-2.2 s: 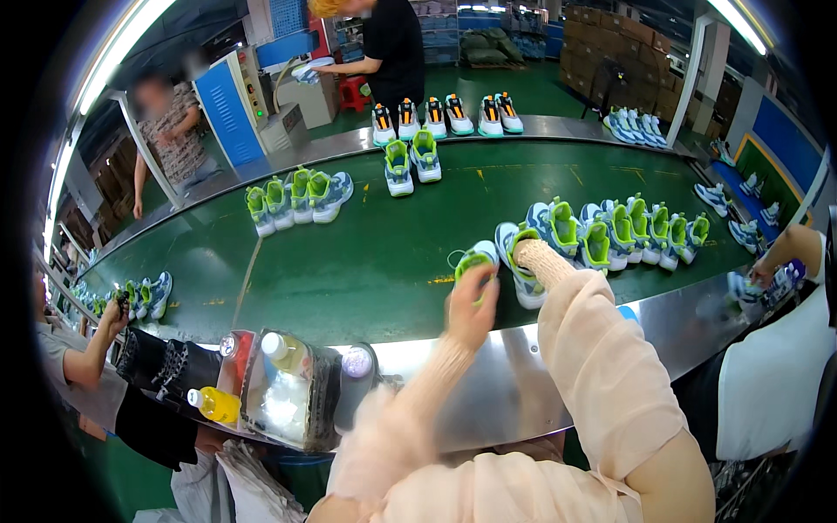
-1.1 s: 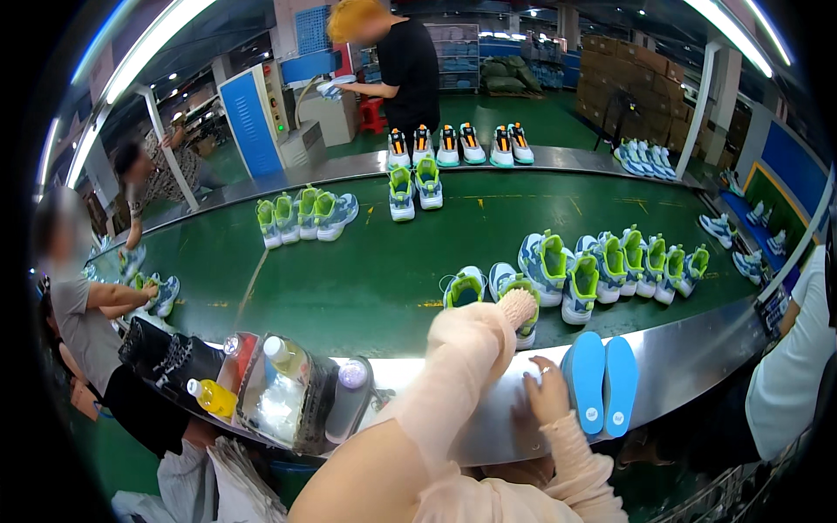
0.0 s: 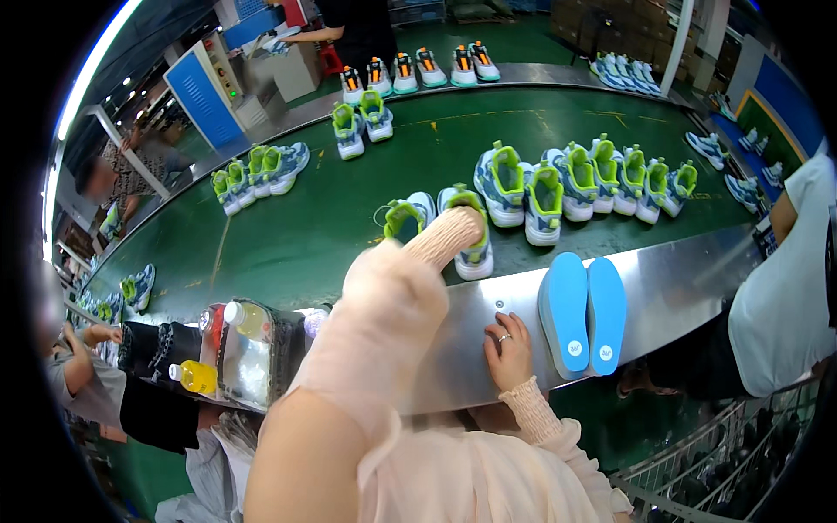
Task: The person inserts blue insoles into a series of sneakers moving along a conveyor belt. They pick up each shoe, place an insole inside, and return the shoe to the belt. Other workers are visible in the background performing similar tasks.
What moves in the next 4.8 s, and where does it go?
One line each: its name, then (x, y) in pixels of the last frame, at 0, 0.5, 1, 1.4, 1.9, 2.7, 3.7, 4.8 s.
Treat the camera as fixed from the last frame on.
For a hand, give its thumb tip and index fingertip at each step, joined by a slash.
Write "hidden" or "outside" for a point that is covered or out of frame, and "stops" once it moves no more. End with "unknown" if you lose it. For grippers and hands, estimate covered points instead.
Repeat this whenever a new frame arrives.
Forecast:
blue and white sneaker with green lining: (408, 220) (402, 231) (407, 207) (440, 100) (443, 107) stops
blue and white sneaker with green lining: (467, 233) (466, 231) (448, 201) (469, 101) stops
blue and white sneaker with green lining: (501, 184) (501, 184) (501, 184) (501, 184) (501, 184) (484, 217) (484, 231) (478, 233)
blue insole: (568, 311) (568, 311) (568, 311) (568, 311) (568, 311) (566, 223) hidden hidden
blue insole: (605, 314) (605, 314) (605, 314) (605, 314) (605, 314) (605, 314) (605, 314) (645, 299)
left hand: (476, 228)/(468, 225) (450, 217)/(434, 217) (419, 187)/(408, 184) (452, 95)/(442, 94) (551, 194)/(543, 169) (487, 197)/(472, 189) (482, 212)/(479, 206) (482, 235)/(478, 231)
right hand: (491, 341)/(493, 332) (495, 344)/(498, 331) (496, 349)/(501, 334) (496, 372)/(499, 364) (525, 350)/(527, 338) (598, 279)/(604, 258) (485, 220)/(492, 216) (631, 316)/(660, 286)

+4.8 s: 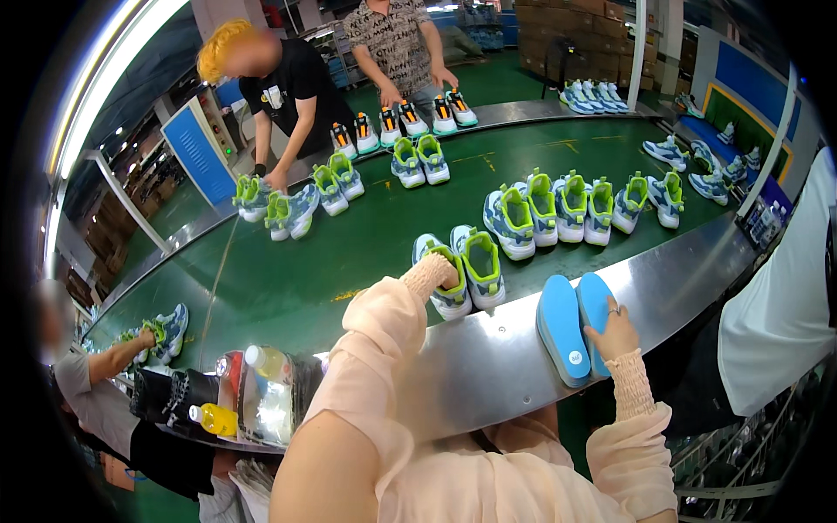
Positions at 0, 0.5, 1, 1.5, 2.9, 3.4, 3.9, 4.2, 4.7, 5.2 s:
blue and white sneaker with green lining: (442, 277) (432, 261) (428, 267) (440, 270) (424, 248) (424, 248) (424, 248) (424, 248) (424, 248) (419, 256)
blue and white sneaker with green lining: (480, 267) (480, 267) (474, 267) (484, 267) (471, 268) (476, 271) (462, 253) (466, 252) (478, 245) (473, 236)
blue insole: (598, 314) (619, 296) (485, 249) hidden hidden hidden hidden hidden hidden hidden
left hand: (444, 279)/(441, 276) (429, 252)/(427, 238) (428, 230)/(427, 227) (431, 239)/(430, 233) (478, 268)/(475, 270) (478, 269)/(474, 272) (462, 222)/(463, 234) (460, 218)/(463, 226) (406, 268)/(399, 280) (337, 394)/(335, 393)
right hand: (590, 332)/(616, 299) (612, 315)/(633, 293) (488, 248)/(500, 252) (473, 259)/(478, 257) (575, 329)/(579, 302) (582, 328)/(586, 302) (586, 325)/(589, 298) (590, 324)/(594, 297) (597, 322)/(601, 294) (447, 308)/(437, 268)

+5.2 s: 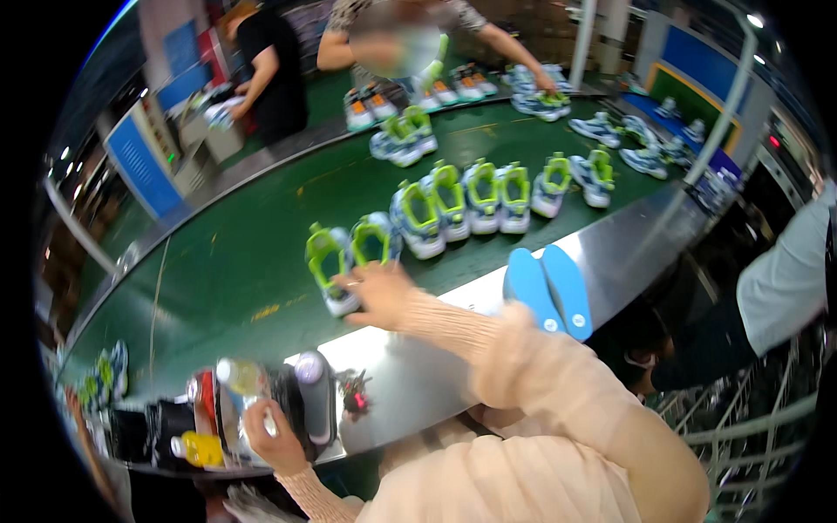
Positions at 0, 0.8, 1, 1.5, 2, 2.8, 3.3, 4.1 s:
blue and white sneaker with green lining: (331, 268) (383, 189) (441, 96) (444, 131) (434, 129) stops
blue and white sneaker with green lining: (377, 246) (446, 188) (487, 95) (468, 117) (461, 122) stops
blue and white sneaker with green lining: (417, 218) (417, 218) (417, 218) (417, 218) (401, 216) (452, 240) (458, 240) (444, 247)
blue insole: (530, 288) (530, 288) (530, 288) (530, 288) (530, 288) (538, 292) (466, 231) hidden
left hand: (271, 411)/(270, 410) (375, 393)/(377, 393) (415, 384)/(413, 376) (426, 390)/(411, 379) (428, 230)/(430, 207) (440, 222)/(418, 208) (447, 219)/(436, 219) (432, 223)/(429, 217)
right hand: (359, 318)/(347, 279) (400, 142)/(393, 156) (440, 77)/(452, 90) (455, 136)/(455, 124) (545, 284)/(549, 256) (546, 326)/(552, 298) (491, 235)/(490, 224) (465, 249)/(464, 240)

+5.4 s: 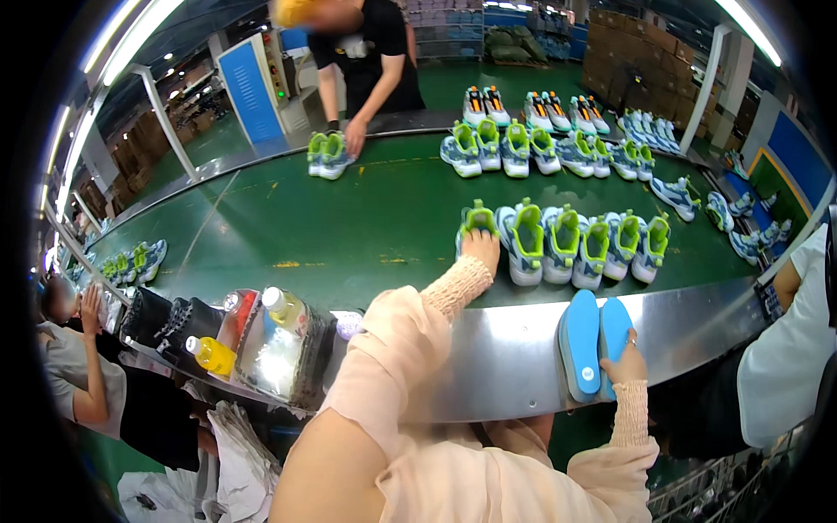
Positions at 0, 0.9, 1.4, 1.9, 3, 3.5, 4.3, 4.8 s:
blue and white sneaker with green lining: (477, 235) (475, 234) (475, 234) (475, 234) (475, 234) (467, 243) (677, 165) (679, 166)
blue and white sneaker with green lining: (523, 242) (528, 264) (525, 259) (525, 263) (520, 257) (541, 246) (720, 184) (703, 158)
blue insole: (616, 337) (551, 253) hidden hidden hidden hidden hidden hidden
left hand: (499, 264)/(494, 250) (513, 228)/(504, 220) (511, 248)/(515, 226) (511, 278)/(508, 274) (508, 217)/(510, 229) (387, 306)/(387, 309) (322, 374)/(314, 372) (549, 261)/(521, 235)
right hand: (605, 365)/(638, 329) (532, 250)/(550, 263) (507, 257)/(515, 259) (532, 355)/(529, 353) (538, 383)/(538, 379) (480, 280)/(485, 243) (694, 124)/(692, 146) (676, 166)/(687, 165)

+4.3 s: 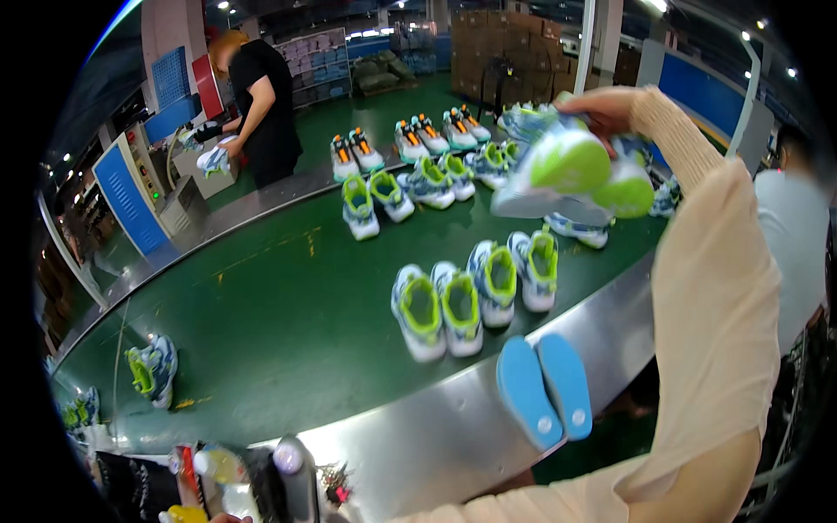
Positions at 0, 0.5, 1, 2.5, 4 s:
blue and white sneaker with green lining: (549, 163) (556, 144) (528, 146) stops
blue and white sneaker with green lining: (615, 177) (587, 135) (559, 145) (559, 155) (559, 155)
blue and white sneaker with green lining: (418, 311) (418, 311) (418, 311) (431, 328) (432, 339)
blue insole: (528, 390) hidden hidden (536, 354) hidden
left hand: outside (421, 331)/(382, 312) (418, 339)/(385, 335) (424, 311)/(413, 300) (419, 309)/(411, 304)
right hand: (560, 106)/(563, 137) (554, 150)/(566, 144) (541, 164)/(542, 159) (561, 382)/(563, 345) (463, 339)/(458, 334)

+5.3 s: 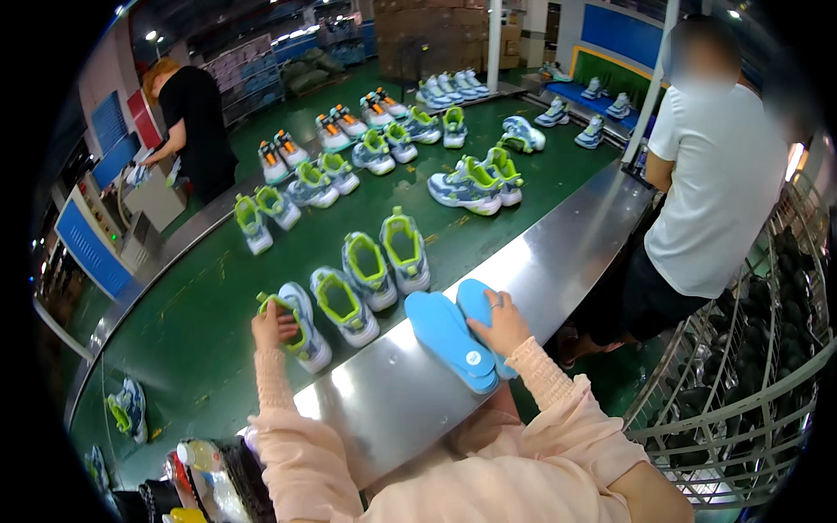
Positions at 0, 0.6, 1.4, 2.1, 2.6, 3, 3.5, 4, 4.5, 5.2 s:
blue and white sneaker with green lining: (298, 327) (295, 328) (286, 321) (286, 321) (286, 321) (286, 321) (286, 321) (286, 321) (287, 331) (427, 107)
blue and white sneaker with green lining: (344, 306) (344, 306) (338, 306) (341, 311) (337, 313) (331, 313) (330, 312) (329, 312) (322, 307) (486, 103)
left hand: (273, 297)/(286, 309) (295, 311)/(298, 323) (239, 502)/(244, 516) (342, 310)/(338, 305) (330, 323)/(327, 319) (339, 304)/(332, 302) (298, 287)/(309, 293) (319, 297)/(323, 305) (253, 474)/(257, 485) (313, 364)/(304, 359)
right hand: (475, 323)/(493, 292) (496, 319)/(511, 282) (332, 314)/(337, 303) (461, 338)/(459, 309) (474, 347)/(480, 313) (487, 348)/(491, 310) (415, 315)/(402, 283) (356, 351)/(338, 328) (326, 370)/(297, 344) (427, 76)/(437, 93)

